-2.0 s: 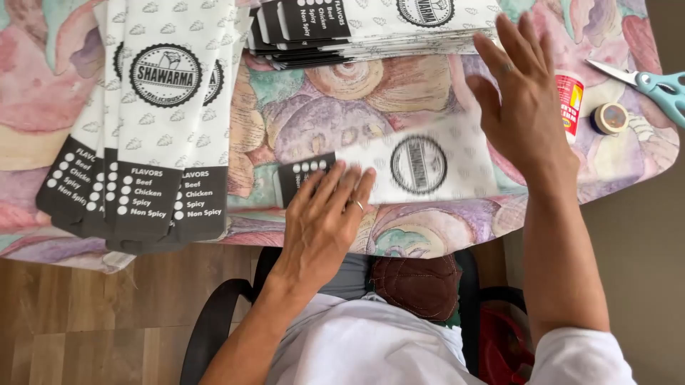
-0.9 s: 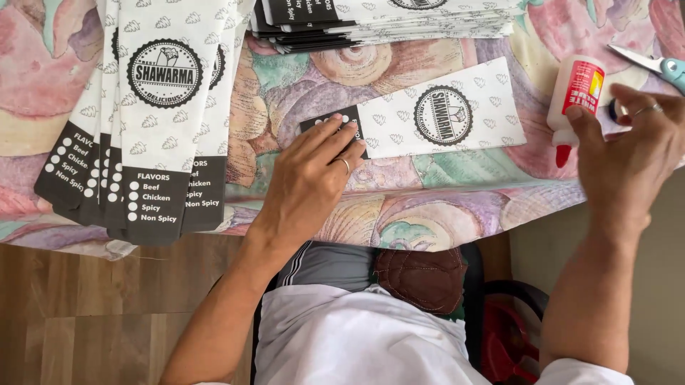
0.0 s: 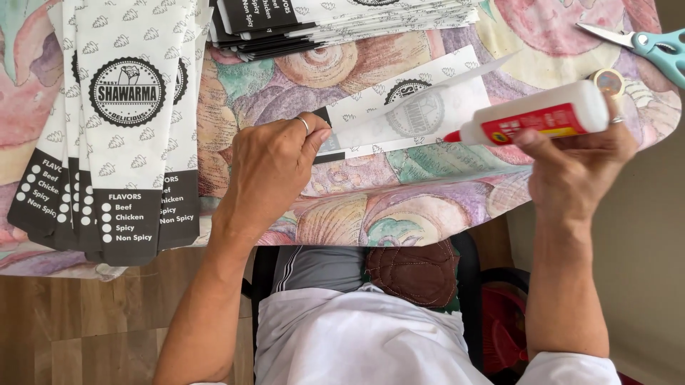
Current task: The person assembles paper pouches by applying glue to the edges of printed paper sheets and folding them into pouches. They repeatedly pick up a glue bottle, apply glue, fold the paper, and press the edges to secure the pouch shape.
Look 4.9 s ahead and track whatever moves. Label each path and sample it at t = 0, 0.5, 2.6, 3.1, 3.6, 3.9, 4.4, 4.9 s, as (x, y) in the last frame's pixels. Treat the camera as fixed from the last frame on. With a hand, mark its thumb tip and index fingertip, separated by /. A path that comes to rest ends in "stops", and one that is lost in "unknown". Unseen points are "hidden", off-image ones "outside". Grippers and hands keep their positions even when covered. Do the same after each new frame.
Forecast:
white glue bottle with red label: (535, 118) (562, 118) hidden (536, 90) stops
printed shawarma paper pouch: (394, 112) (397, 114) (380, 119) (385, 116) (378, 111) (381, 113) (379, 109) (394, 112)
left hand: (328, 132)/(318, 136) (324, 129)/(317, 132) (329, 149)/(325, 172) (325, 158)/(329, 158) (321, 177)/(329, 148) (313, 167)/(313, 155) (319, 172)/(329, 147) (348, 146)/(331, 150)
right hand: (522, 132)/(554, 108) (550, 124)/(585, 104) unknown

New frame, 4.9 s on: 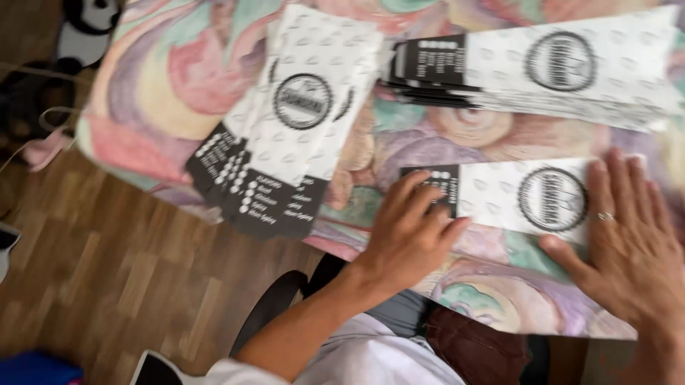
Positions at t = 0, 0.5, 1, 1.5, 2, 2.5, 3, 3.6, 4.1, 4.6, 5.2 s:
printed shawarma paper pouch: (524, 197) (511, 193) (503, 193) (460, 183) (279, 122) stops
printed shawarma paper pouch: (530, 61) (530, 61) (530, 61) (530, 61) (521, 162) (513, 195) stops
left hand: (468, 216)/(448, 213) (465, 243)/(412, 157) (478, 264)/(491, 204) (385, 190)/(393, 162) (277, 126)/(266, 102) (428, 212)/(450, 204) (430, 211)/(446, 206) (422, 204)/(432, 208) (428, 206)/(439, 201) (435, 200)/(440, 193) (441, 195)/(438, 191)
right hand: (546, 239)/(597, 158) (548, 225)/(590, 154) (590, 214)/(618, 157) (612, 108)/(591, 68) (579, 191)/(568, 179) (599, 266)/(596, 252) (595, 255)/(596, 247) (547, 253)/(554, 245) (549, 251)/(553, 244) (682, 217)/outside (658, 219)/outside

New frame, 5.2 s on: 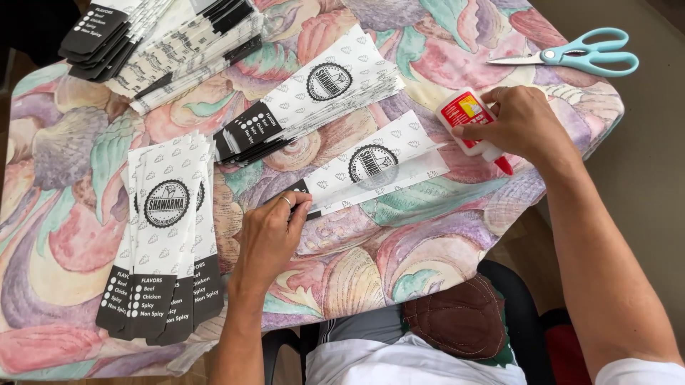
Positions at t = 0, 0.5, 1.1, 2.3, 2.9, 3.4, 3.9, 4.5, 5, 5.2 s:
white glue bottle with red label: (471, 124) (504, 112) (497, 140) (320, 194) (478, 114) (464, 124) stops
left hand: (308, 205)/(305, 203) (301, 193)/(297, 197) (300, 190)/(298, 195) (297, 181)/(302, 186) (320, 216)/(319, 205) (320, 220)/(322, 210) (327, 225)/(322, 212) (328, 212)/(317, 210) (336, 218)/(278, 186) (346, 228)/(260, 194)
right hand: (455, 133)/(485, 124) (498, 125)/(516, 101) (489, 148)/(531, 164) (322, 205)/(336, 185) (471, 93)/(507, 84) (407, 185)/(402, 181) (402, 178)/(397, 176) (382, 192)/(383, 125) stops

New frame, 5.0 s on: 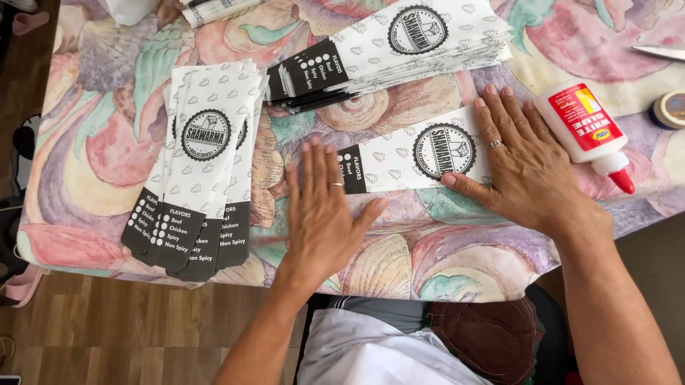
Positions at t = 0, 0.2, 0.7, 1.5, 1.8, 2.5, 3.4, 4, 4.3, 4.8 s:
white glue bottle with red label: (584, 128) (584, 128) (584, 128) (584, 128) (584, 128) (584, 128) (584, 128) outside (625, 154) (621, 158)
printed shawarma paper pouch: (416, 157) (417, 157) (416, 159) (414, 192) (276, 145) (211, 170) stops
printed shawarma paper pouch: (389, 42) (389, 42) (389, 42) (389, 42) (389, 42) (426, 154) (433, 157) (438, 156) stops
left hand: (385, 197)/(328, 145) (393, 211)/(307, 150) (417, 240)/(394, 166) (379, 231)/(372, 203) (236, 196)/(214, 192) (328, 195)/(329, 183) (388, 204)/(384, 188) (379, 185)/(380, 178) (376, 173)/(371, 171) (376, 170)/(366, 170)
right hand: (447, 181)/(473, 97) (447, 181)/(474, 98) (458, 174)/(479, 99) (537, 146)/(506, 104) (495, 84)/(475, 60) (470, 173)/(455, 162) (570, 139)/(593, 119) outside (584, 176)/(643, 148) (586, 173)/(643, 150)

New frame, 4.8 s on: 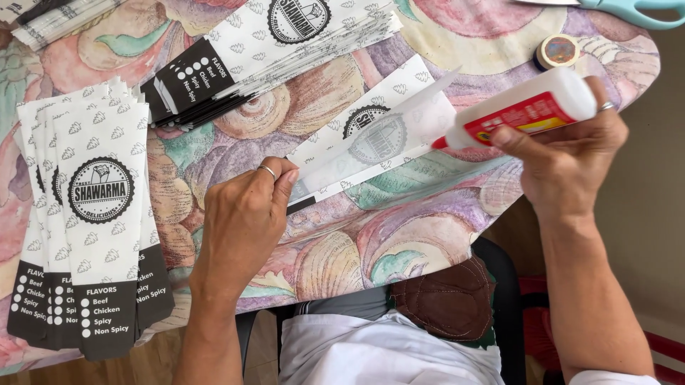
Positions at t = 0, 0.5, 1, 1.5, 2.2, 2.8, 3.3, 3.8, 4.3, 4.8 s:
white glue bottle with red label: (519, 113) (502, 120) (340, 184) (501, 71) (513, 80) stops
printed shawarma paper pouch: (359, 148) (357, 148) (349, 144) (345, 150) (350, 149) (345, 150) (349, 149) (343, 176) (96, 210) (95, 208)
printed shawarma paper pouch: (274, 34) (274, 34) (274, 34) (274, 34) (274, 34) (274, 34) (274, 34) (274, 34) (279, 38) (348, 144)
left hand: (295, 174)/(285, 177) (290, 169)/(284, 175) (291, 160)/(286, 170) (306, 189)/(302, 189) (322, 205)/(310, 209) (296, 242)/(298, 204) (367, 200)/(320, 139) (339, 226)/(308, 178) (69, 256)/(53, 268) (83, 247)/(58, 261)
right hand: (494, 132)/(538, 100) (478, 138)/(527, 115) (334, 200)/(364, 182) (489, 91)/(515, 61) (420, 147)/(422, 149) (373, 147)/(362, 90) (385, 143)/(385, 79) (373, 120)/(409, 60) (304, 59)/(299, 52) (377, 154)/(364, 155)

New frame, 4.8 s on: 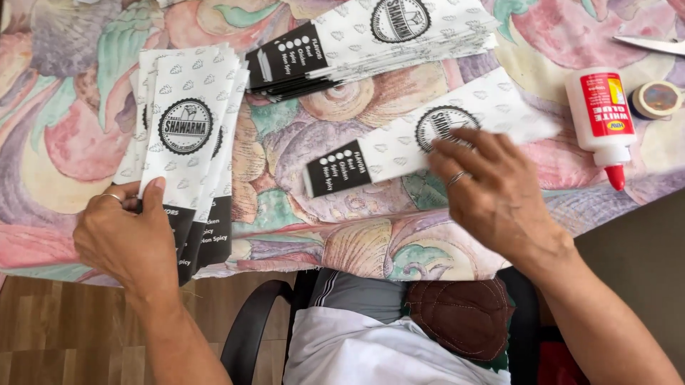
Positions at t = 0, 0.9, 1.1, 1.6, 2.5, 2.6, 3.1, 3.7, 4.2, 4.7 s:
white glue bottle with red label: (603, 115) (599, 118) (607, 129) (643, 158) (674, 168) (666, 168) (606, 151) (620, 149) (433, 175) (422, 170)
left hand: (160, 184)/(139, 190) (370, 189)/(373, 186) (368, 188)/(375, 183) (366, 166)/(359, 169) (393, 181)/(408, 173) (396, 175)/(408, 170) (405, 159)/(399, 166) (405, 152)/(398, 150) (403, 139)/(397, 147) (401, 142)/(394, 148)
right hand: (444, 158)/(432, 156) (588, 123)/(630, 101) (589, 139)/(613, 124) (621, 173)/outside (665, 178)/outside (641, 180)/outside (576, 160)/(620, 148) (594, 153)/(652, 146) (423, 188)/(468, 180) (429, 181)/(454, 158)

